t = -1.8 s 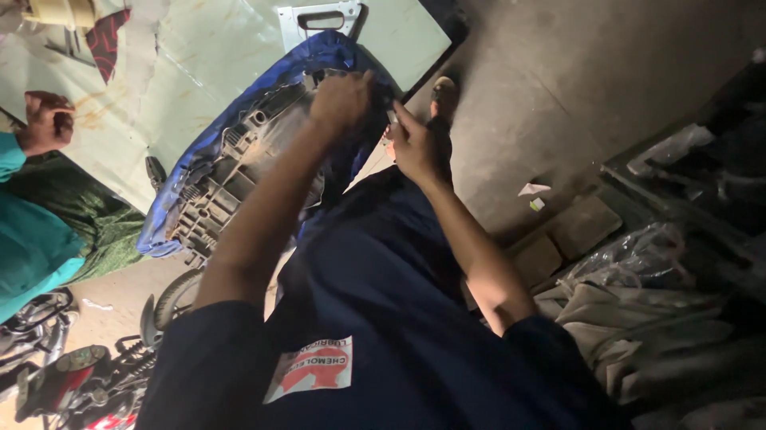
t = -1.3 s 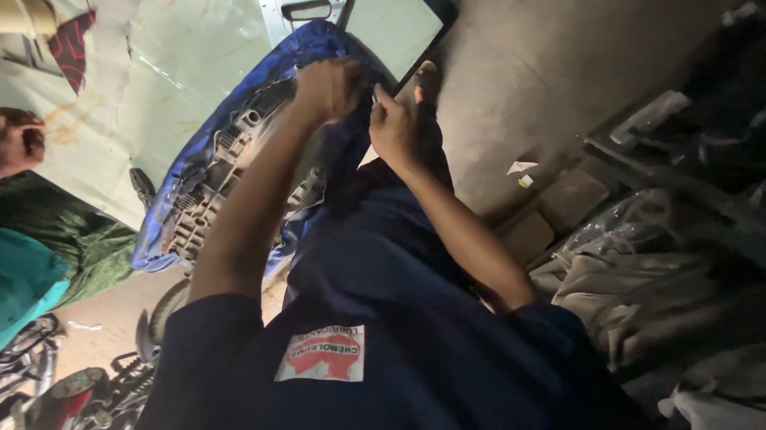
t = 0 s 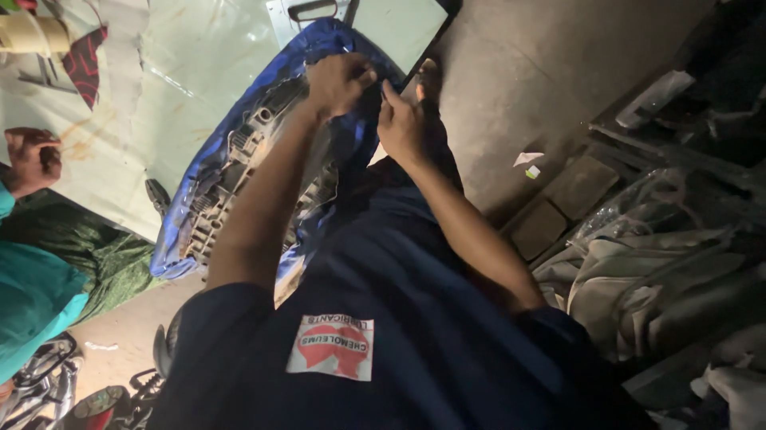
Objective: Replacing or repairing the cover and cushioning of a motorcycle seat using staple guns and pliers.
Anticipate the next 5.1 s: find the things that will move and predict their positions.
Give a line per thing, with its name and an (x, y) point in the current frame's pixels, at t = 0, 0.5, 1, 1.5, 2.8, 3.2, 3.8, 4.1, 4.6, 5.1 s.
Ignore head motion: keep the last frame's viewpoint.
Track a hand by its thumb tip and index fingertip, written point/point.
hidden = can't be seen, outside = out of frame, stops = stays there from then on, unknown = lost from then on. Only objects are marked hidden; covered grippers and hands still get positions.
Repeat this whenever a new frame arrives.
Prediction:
motorcycle seat with blue cover: (257, 161) (259, 162) (258, 159) (253, 171) (246, 168) (240, 170) (241, 163) (240, 170) (234, 173) (233, 175)
slim white utility knife: (384, 100) (383, 97) (375, 111) (379, 111) (377, 100) (372, 114) (383, 82) (371, 100) (367, 103) (380, 103)
left hand: (374, 76)/(368, 73) (369, 84)/(366, 81) (362, 77)/(360, 72) (364, 77)/(362, 73) (363, 83)/(361, 72) (361, 80)/(359, 72) (357, 77)/(354, 70) (356, 76)/(353, 68) (350, 70)/(349, 66) (350, 70)/(347, 64)
right hand: (385, 102)/(384, 82) (390, 104)/(386, 84) (384, 120)/(379, 100) (385, 111)/(382, 91) (379, 103)/(375, 84) (375, 120)/(372, 102) (382, 87)/(383, 66) (372, 107)/(370, 86) (372, 107)/(367, 88) (384, 104)/(379, 83)

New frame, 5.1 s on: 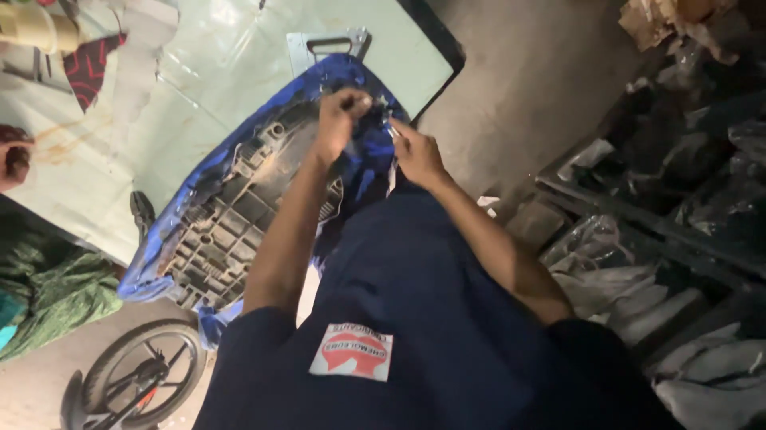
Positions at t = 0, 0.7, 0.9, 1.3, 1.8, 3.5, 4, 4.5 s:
motorcycle seat with blue cover: (254, 197) (280, 168) (288, 158) (323, 166) (317, 173) (328, 179) (345, 191) (326, 181)
silver staple gun: (328, 47) (328, 47) (328, 47) (328, 47) (328, 47) (388, 38) (412, 3) outside
slim white utility knife: (394, 135) (410, 129) (414, 121) (414, 119) (410, 130) hidden hidden hidden
left hand: (372, 105)/(368, 100) (376, 99)/(370, 77) (399, 94)/(382, 70) (400, 92)/(392, 82) (399, 90)/(385, 84) (454, 125)/(383, 124) (455, 136)/(400, 117) (437, 142)/(401, 115)
right hand: (398, 136)/(393, 118) (410, 125)/(402, 123) (415, 127)/(409, 119) (419, 127)/(415, 107) (416, 134)/(410, 117) (389, 35)/(399, 29) unknown

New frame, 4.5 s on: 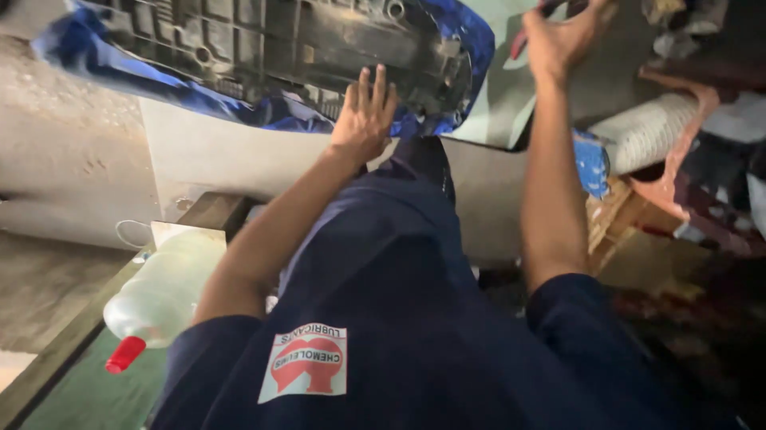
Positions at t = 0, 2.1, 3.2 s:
motorcycle seat with blue cover: (269, 50) (267, 80) (295, 77)
silver staple gun: (545, 18) (446, 134) (497, 136)
left hand: (392, 136)/(392, 84) (400, 55)/(387, 58) (397, 80)/(399, 39)
right hand: (539, 20)/outside (444, 158)/(449, 160) (487, 158)/(484, 145)

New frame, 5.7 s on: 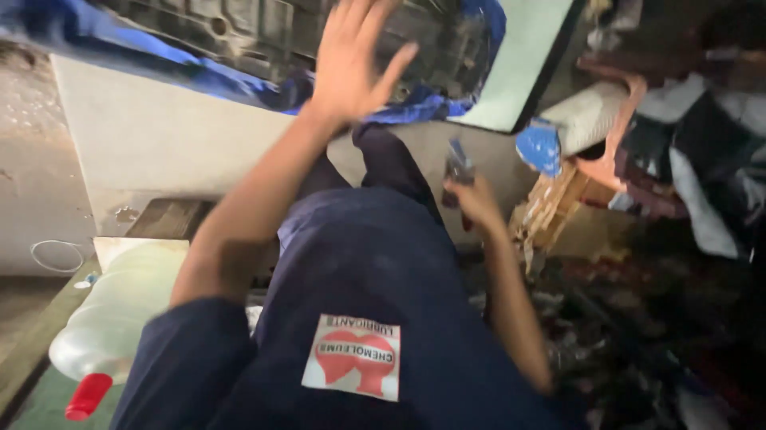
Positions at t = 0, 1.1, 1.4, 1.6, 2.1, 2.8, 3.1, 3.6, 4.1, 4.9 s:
motorcycle seat with blue cover: hidden (297, 40) (292, 13) (295, 13) (293, 34) (296, 26) (307, 28) (320, 20) (304, 22) (270, 37)
silver staple gun: (458, 173) (507, 151) (537, 113) (551, 60) outside outside outside (512, 109) (349, 127) (327, 141)
right hand: (447, 184)/(450, 187) (506, 167)/(512, 177) (537, 134)/(546, 129) (564, 79)/(561, 60) outside outside outside (515, 135)/(518, 111) (346, 128)/(344, 127) (318, 129)/(321, 135)

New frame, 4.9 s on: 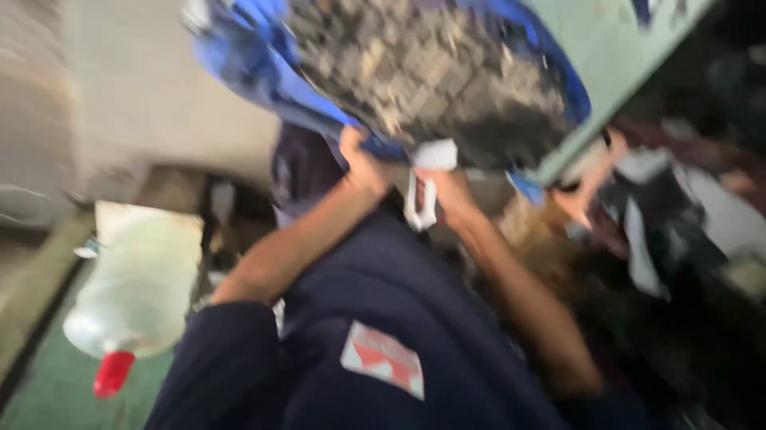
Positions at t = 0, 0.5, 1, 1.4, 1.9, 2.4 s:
motorcycle seat with blue cover: (407, 74) (415, 59) (395, 36) (417, 42) (443, 53) (430, 67)
silver staple gun: (429, 182) (486, 212) (467, 211) (511, 158) (546, 150) (625, 120)
left hand: (371, 116)/(387, 119) (297, 90)/(297, 66) (251, 36)/(201, 10) (278, 71)/(238, 58) (295, 67)/(250, 58) (286, 67)/(252, 66)
right hand: (423, 168)/(423, 174) (500, 222)/(499, 228) (472, 213)/(464, 217) (506, 169)/(507, 157) (548, 154)/(546, 148) (618, 115)/(618, 120)

